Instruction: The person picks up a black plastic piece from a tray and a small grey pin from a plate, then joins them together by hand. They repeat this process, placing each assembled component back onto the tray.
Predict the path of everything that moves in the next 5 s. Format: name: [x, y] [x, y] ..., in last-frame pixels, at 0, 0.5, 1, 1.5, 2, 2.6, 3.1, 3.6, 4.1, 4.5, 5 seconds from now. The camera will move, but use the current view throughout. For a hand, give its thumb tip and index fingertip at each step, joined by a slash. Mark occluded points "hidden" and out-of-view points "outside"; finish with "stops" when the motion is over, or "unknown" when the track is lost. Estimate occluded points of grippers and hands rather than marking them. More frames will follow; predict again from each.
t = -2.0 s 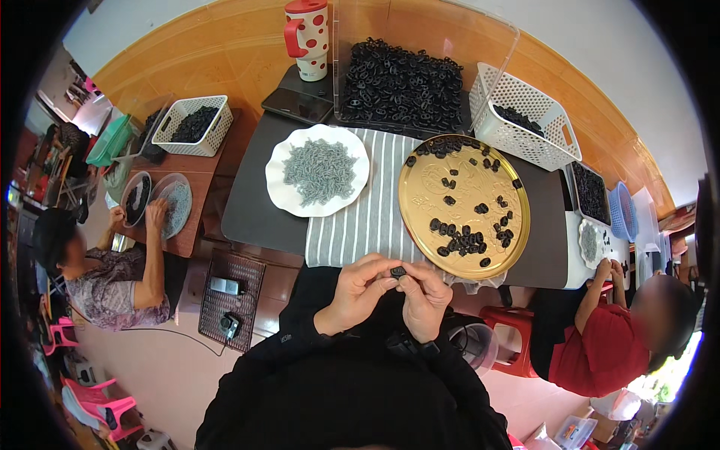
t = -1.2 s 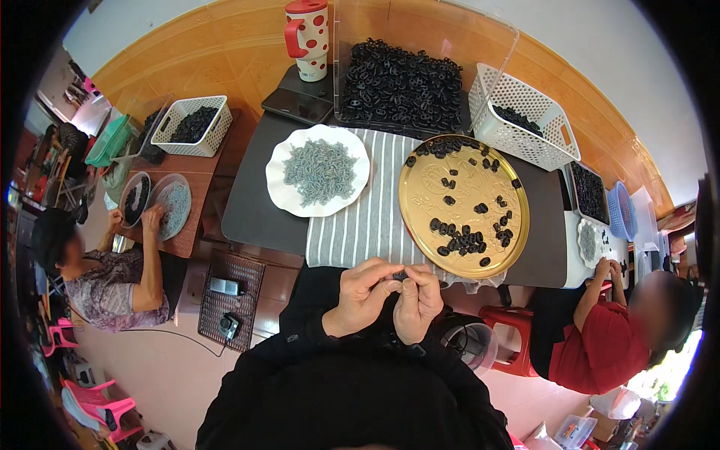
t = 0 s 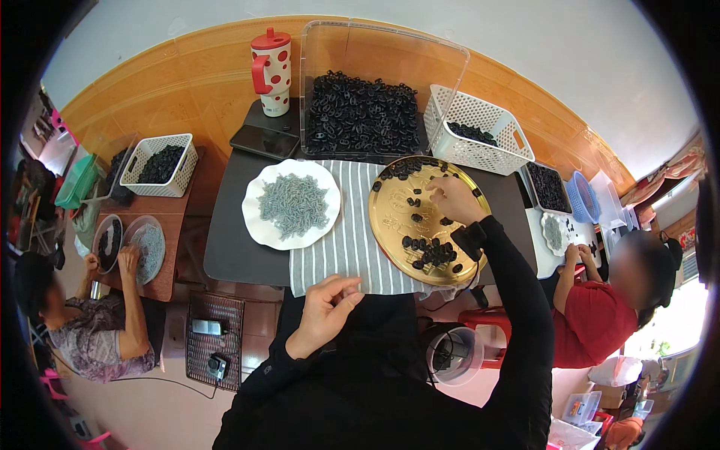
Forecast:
small black plastic insert: hidden hidden hidden [420, 226] [403, 249] [376, 283] [377, 290] [375, 286] [373, 285] [371, 276] [368, 281]
small grey spring pin: hidden hidden hidden hidden hidden hidden hidden hidden [283, 227] [354, 271] [361, 275]
left hand: [358, 296]/[361, 282] [355, 295]/[358, 282] [363, 301]/[366, 288] [363, 303]/[365, 291] [319, 251]/[317, 239] [299, 232]/[296, 227] [298, 228]/[297, 225] [295, 227]/[297, 224] [298, 224]/[300, 220] [352, 275]/[361, 262] [359, 279]/[365, 265]
right hand: [437, 196]/[431, 189] [411, 201]/[398, 191] [428, 217]/[427, 216] [425, 228]/[427, 222] [424, 254]/[422, 253] [377, 284]/[378, 277] [380, 285]/[379, 281] [377, 284]/[377, 278] [377, 283]/[376, 277] [375, 276]/[373, 267] [373, 279]/[373, 267]

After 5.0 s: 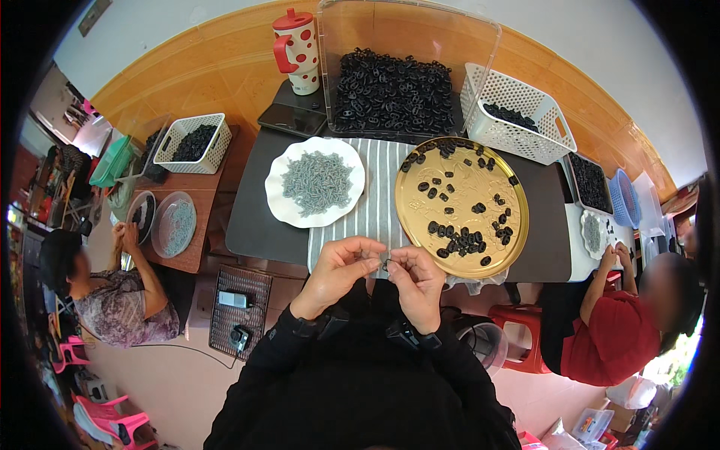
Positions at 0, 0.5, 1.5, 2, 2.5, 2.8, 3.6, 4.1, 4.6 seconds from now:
small black plastic insert: [386, 265] [386, 268] [384, 257] [385, 257] [385, 256] [384, 256] [403, 279] stops
black oval plastic shell: hidden hidden hidden hidden [443, 229] [442, 231] [405, 260] [399, 265] [398, 264]
left hand: [377, 262]/[385, 248] [379, 266]/[388, 255] [377, 258]/[379, 256] [376, 257]/[376, 239] [379, 258]/[378, 241] [378, 257]/[378, 242] [394, 279]/[403, 253] [393, 278]/[400, 258] [393, 278]/[399, 259]
right hand: [392, 264]/[393, 251] [393, 267]/[395, 263] [456, 243]/[455, 238] [461, 218]/[458, 212] [447, 234]/[444, 223] [448, 235]/[443, 226] [413, 259]/[406, 254] [407, 262]/[402, 259] [407, 261]/[402, 258]

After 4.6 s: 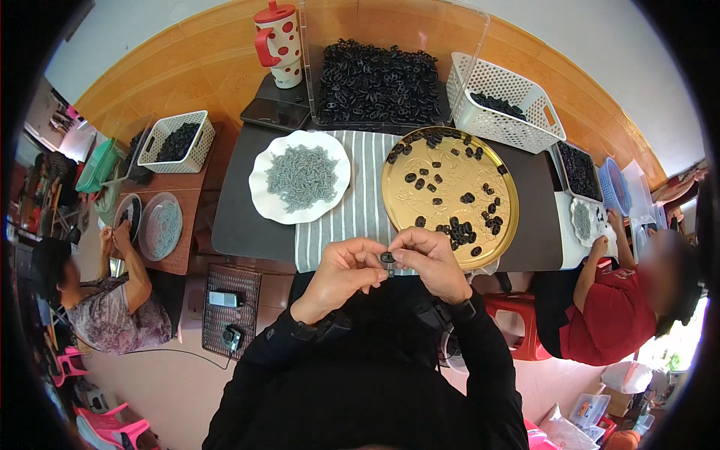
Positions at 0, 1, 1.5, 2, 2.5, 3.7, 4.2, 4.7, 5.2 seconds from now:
black oval plastic shell: [420, 183] [420, 183] [420, 183] [420, 183] [420, 183] [420, 183] [420, 183] [421, 190] [378, 247]
left hand: [382, 272]/[388, 252] [382, 268]/[387, 251] [379, 267]/[384, 254] [380, 269]/[386, 254] [380, 272]/[388, 255] [371, 268]/[375, 245] [356, 260]/[361, 246] [360, 262]/[365, 251] [373, 251]/[378, 238]
right hand: [396, 254]/[391, 252] [394, 258]/[389, 254] [389, 274]/[388, 257] [388, 273]/[390, 254] [389, 273]/[391, 256] [455, 217]/[453, 208] [449, 195]/[447, 186] [420, 199]/[425, 191] [381, 253]/[383, 250]

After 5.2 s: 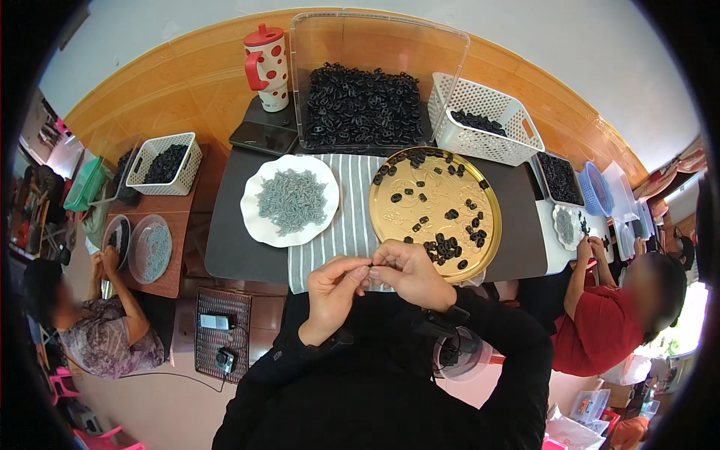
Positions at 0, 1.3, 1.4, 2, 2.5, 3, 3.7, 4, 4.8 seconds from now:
black oval plastic shell: [370, 267] [361, 248] stops
small black plastic insert: hidden hidden hidden [406, 260] [386, 262] [386, 266] [386, 271] [383, 276] [396, 267]
left hand: [366, 270]/[369, 258] [294, 223]/[292, 220] [294, 223]/[292, 221] [333, 237]/[332, 235] [372, 265]/[378, 269] [373, 275]/[374, 279] [376, 275]/[380, 276] [377, 281]/[379, 279] [362, 254]/[358, 246]
right hand: [372, 272]/[375, 269] [429, 221]/[433, 217] [430, 221]/[434, 217] [412, 263]/[407, 260] [392, 262]/[388, 253] [389, 271]/[383, 267] [393, 271]/[391, 264] [391, 275]/[388, 271] [393, 275]/[399, 260]

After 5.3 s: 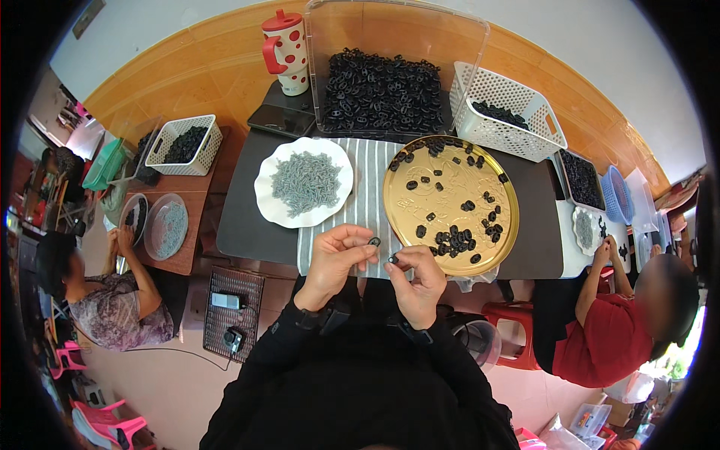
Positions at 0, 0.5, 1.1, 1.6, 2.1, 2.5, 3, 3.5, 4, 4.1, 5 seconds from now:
black oval plastic shell: [375, 241] [377, 246] [380, 250] [383, 255] [382, 256] [384, 259] [382, 265] [384, 271] [383, 274] [382, 274] hidden
left hand: [372, 245]/[373, 238] [371, 253]/[375, 240] [374, 257]/[377, 246] [375, 261]/[380, 250] [374, 260]/[378, 250] [379, 267]/[382, 252] [379, 274]/[383, 258] [380, 275]/[386, 262] [379, 279]/[384, 267] [379, 279]/[385, 267] [368, 267]/[375, 250]
right hand: [389, 265]/[399, 257] [382, 265]/[392, 258] [382, 266]/[393, 261] [382, 267]/[392, 261] [383, 269]/[390, 258] [392, 268]/[392, 257] [388, 272]/[389, 258] [388, 276]/[390, 264] [387, 279]/[390, 268] [387, 278]/[390, 269] [523, 129]/[529, 112]

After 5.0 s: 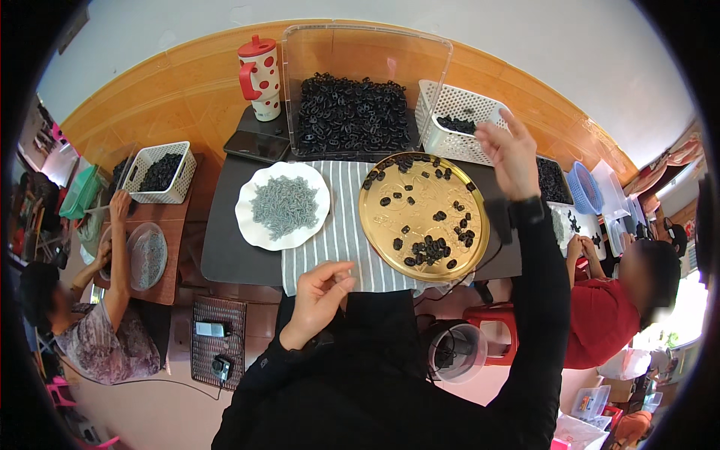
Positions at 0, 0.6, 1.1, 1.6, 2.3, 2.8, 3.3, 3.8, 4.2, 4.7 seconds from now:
small black plastic insert: [405, 229] [405, 229] [406, 231] [400, 247] [388, 278] [367, 280] [369, 283] [377, 285] [431, 271] [434, 271]
small grey spring pin: hidden hidden hidden hidden hidden [359, 278] [363, 283] [373, 284] hidden hidden
left hand: [349, 282]/[354, 266] [287, 235]/[286, 224] [285, 230]/[287, 228] [279, 226]/[280, 224] [328, 260]/[333, 247] [355, 280]/[362, 268] [360, 286]/[364, 273] [370, 290]/[376, 272] [390, 263]/[393, 250] [401, 260]/[400, 252]
right hand: [482, 140]/[487, 123] [439, 215]/[440, 208] [409, 238]/[412, 228] [413, 232]/[409, 230] [388, 282]/[388, 274] [371, 280]/[374, 271] [373, 285]/[378, 279] [380, 285]/[386, 284] [431, 274]/[436, 271] [429, 278]/[433, 270]

